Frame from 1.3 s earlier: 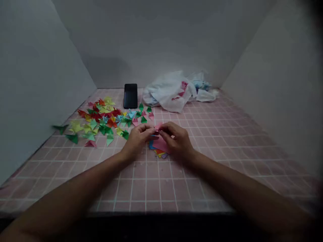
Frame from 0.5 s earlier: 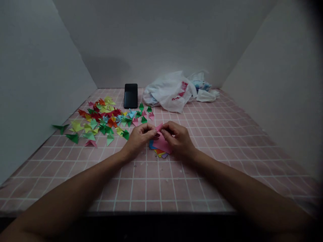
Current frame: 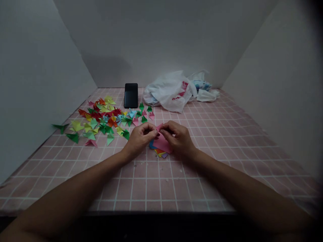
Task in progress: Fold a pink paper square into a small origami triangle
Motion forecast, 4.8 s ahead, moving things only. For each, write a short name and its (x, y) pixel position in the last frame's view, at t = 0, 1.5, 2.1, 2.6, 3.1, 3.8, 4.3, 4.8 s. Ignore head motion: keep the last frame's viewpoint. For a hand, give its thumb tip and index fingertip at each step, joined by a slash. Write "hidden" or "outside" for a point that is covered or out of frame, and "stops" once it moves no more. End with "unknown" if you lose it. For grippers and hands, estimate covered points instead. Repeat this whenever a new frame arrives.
small folded pink origami piece: (158, 130) (157, 130) (149, 122) (129, 122) (133, 131) (132, 129) stops
left hand: (160, 131)/(156, 133) (161, 130)/(155, 129) (152, 124)/(149, 124) (128, 121)/(129, 121) (131, 127)/(131, 125) (134, 120)/(136, 117) (157, 145)/(159, 139) (158, 145)/(159, 142)
right hand: (161, 131)/(159, 133) (160, 131)/(159, 131) (163, 128)/(162, 124) (163, 127)/(163, 124) (163, 129)/(162, 126) (168, 123)/(167, 125) (168, 136)/(165, 135) (169, 139)/(170, 140)

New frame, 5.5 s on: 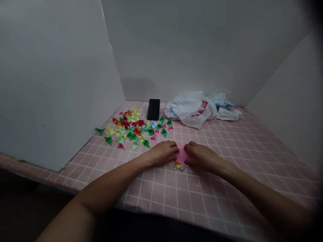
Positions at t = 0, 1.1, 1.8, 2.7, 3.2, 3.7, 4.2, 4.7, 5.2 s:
pink paper square: (182, 155) (183, 153) (184, 149) (189, 139) (183, 142) (183, 148) (184, 147) (184, 149) (186, 147)
left hand: (176, 157)/(179, 153) (175, 157)/(180, 145) (175, 145)/(174, 146) (178, 148)/(181, 133) (178, 142)/(174, 150) (183, 147)/(175, 150) (180, 145)/(174, 153) (182, 149)/(179, 150) (177, 147)/(179, 150)
right hand: (188, 159)/(187, 155) (188, 158)/(189, 151) (189, 144)/(190, 143) (199, 136)/(200, 135) (187, 146)/(186, 148) (187, 146)/(187, 152) (186, 146)/(187, 152) (184, 149)/(183, 150) (193, 149)/(190, 149)

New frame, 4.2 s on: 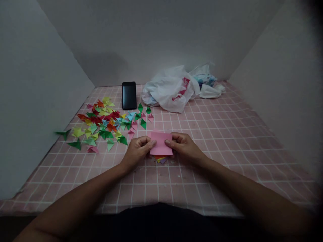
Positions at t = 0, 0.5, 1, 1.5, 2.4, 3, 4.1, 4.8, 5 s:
left hand: (157, 141)/(152, 150) (160, 145)/(157, 145) (153, 145)/(154, 149) (151, 146)/(151, 152) (153, 137)/(149, 143) (154, 142)/(156, 145) (157, 142)/(156, 149) stops
right hand: (164, 141)/(166, 146) (162, 145)/(161, 145) (170, 145)/(166, 147) (172, 148)/(170, 153) (169, 139)/(165, 130) (165, 141)/(168, 145) (165, 142)/(170, 144) (165, 141)/(166, 140) (165, 140)/(167, 143)

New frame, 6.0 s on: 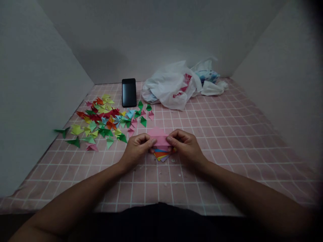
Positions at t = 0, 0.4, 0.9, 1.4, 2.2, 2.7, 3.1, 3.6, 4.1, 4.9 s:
pink paper square: (160, 141) (161, 145) (161, 145) (161, 146) (159, 151) (160, 150) (162, 148) (160, 143) (160, 141) (159, 145)
left hand: (157, 139)/(153, 145) (159, 143)/(156, 147) (158, 143)/(155, 149) (159, 145)/(156, 150) (160, 149)/(156, 155) (161, 147)/(157, 152) (161, 146)/(155, 151) (159, 142)/(152, 149) stops
right hand: (166, 138)/(169, 142) (164, 142)/(167, 146) (167, 136)/(169, 147) (163, 142)/(166, 148) (162, 145)/(166, 149) (162, 143)/(168, 149) (162, 146)/(165, 149) (159, 147)/(162, 153) (168, 134)/(171, 146) (161, 143)/(167, 152)

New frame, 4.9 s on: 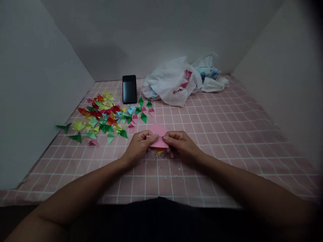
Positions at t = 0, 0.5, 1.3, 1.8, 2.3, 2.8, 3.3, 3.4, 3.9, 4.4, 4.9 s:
pink paper square: (159, 139) (158, 138) (160, 131) (159, 137) (156, 142) (158, 144) (157, 144) (157, 143) stops
left hand: (159, 134)/(153, 144) (154, 130)/(149, 140) (157, 132)/(152, 140) (158, 134)/(153, 138) (157, 135)/(154, 140) (162, 140)/(156, 140) (158, 140)/(156, 136) (157, 139)/(155, 136) (156, 138)/(156, 136) (160, 136)/(158, 141) (159, 135)/(156, 141)
right hand: (161, 137)/(167, 146) (164, 134)/(168, 144) (166, 130)/(169, 137) (165, 133)/(168, 139) (163, 135)/(165, 141) (162, 139)/(165, 137) (163, 140)/(163, 136) (164, 140)/(163, 137) (166, 140)/(165, 138) (165, 141)/(163, 142) (164, 139)/(166, 135)

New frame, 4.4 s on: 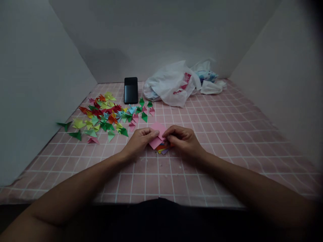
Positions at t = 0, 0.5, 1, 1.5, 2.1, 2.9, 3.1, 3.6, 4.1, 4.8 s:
right hand: (166, 138)/(164, 138) (165, 135)/(167, 132) (167, 130)/(166, 133) (166, 133)/(168, 135) (163, 134)/(166, 139) stops

